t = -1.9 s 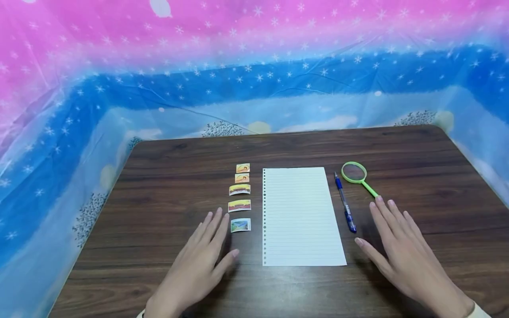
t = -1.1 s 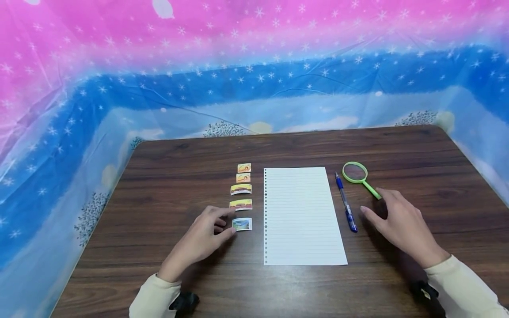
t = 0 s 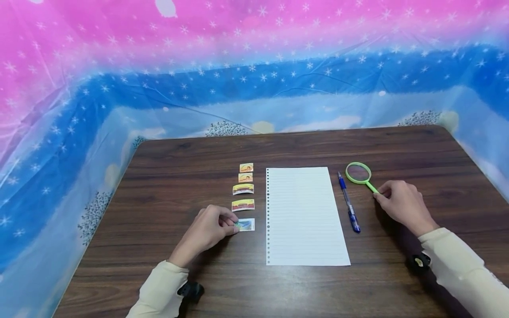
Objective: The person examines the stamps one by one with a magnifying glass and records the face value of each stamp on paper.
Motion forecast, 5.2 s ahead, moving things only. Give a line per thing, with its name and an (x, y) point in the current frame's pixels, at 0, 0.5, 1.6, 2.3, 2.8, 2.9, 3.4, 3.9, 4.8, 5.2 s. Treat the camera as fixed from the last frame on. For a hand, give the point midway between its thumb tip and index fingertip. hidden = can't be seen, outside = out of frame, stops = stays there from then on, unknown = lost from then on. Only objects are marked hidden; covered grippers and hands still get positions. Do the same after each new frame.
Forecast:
green magnifying glass: (363, 178) (353, 177) (295, 190) (271, 210) (262, 222) (261, 223) (260, 227) (260, 227) (277, 211) (300, 194)
right hand: (365, 193) (358, 192) (306, 201) (285, 216) (279, 225) (278, 226) (276, 229) (276, 230) (291, 217) (312, 206)

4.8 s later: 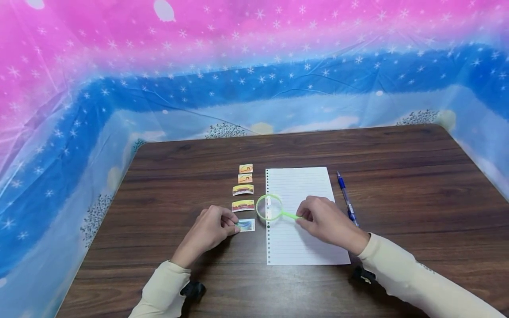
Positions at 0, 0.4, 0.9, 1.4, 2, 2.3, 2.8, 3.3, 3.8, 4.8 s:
green magnifying glass: (277, 211) (299, 195) (326, 180) (347, 175) (362, 176) (362, 178) (362, 179) (362, 179) (359, 175) (359, 175)
right hand: (291, 217) (311, 205) (334, 193) (352, 188) (364, 190) (363, 191) (363, 194) (363, 195) (360, 190) (336, 200)

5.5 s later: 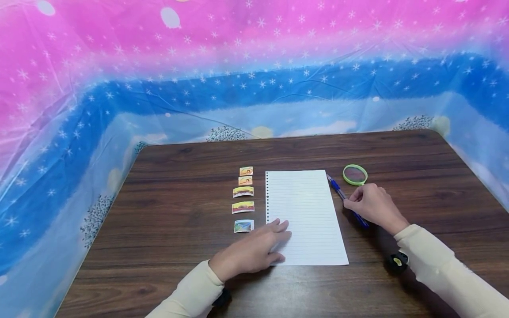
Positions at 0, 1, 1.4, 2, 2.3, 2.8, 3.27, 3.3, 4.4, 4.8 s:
blue ballpoint pen: (348, 201) (346, 185) (346, 182) (354, 179) (354, 177) (352, 173) (343, 172) (342, 172) (306, 177) (303, 181)
right hand: (338, 202) (339, 188) (339, 182) (342, 177) (341, 175) (334, 173) (321, 174) (319, 174) (283, 183) (280, 187)

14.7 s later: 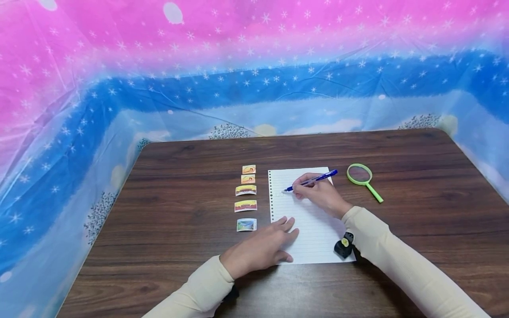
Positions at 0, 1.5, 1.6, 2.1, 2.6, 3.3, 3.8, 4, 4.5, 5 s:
blue ballpoint pen: (310, 181) (327, 175) (328, 175) (338, 173) (347, 176) (356, 178) (361, 178) (363, 179) (368, 183) (366, 187)
left hand: (289, 241) (267, 212) (264, 210) (252, 204) (244, 202) (239, 202) stops
right hand: (287, 186) (305, 176) (306, 176) (318, 174) (328, 174) (340, 176) (347, 176) (350, 177) (356, 181) (358, 188)

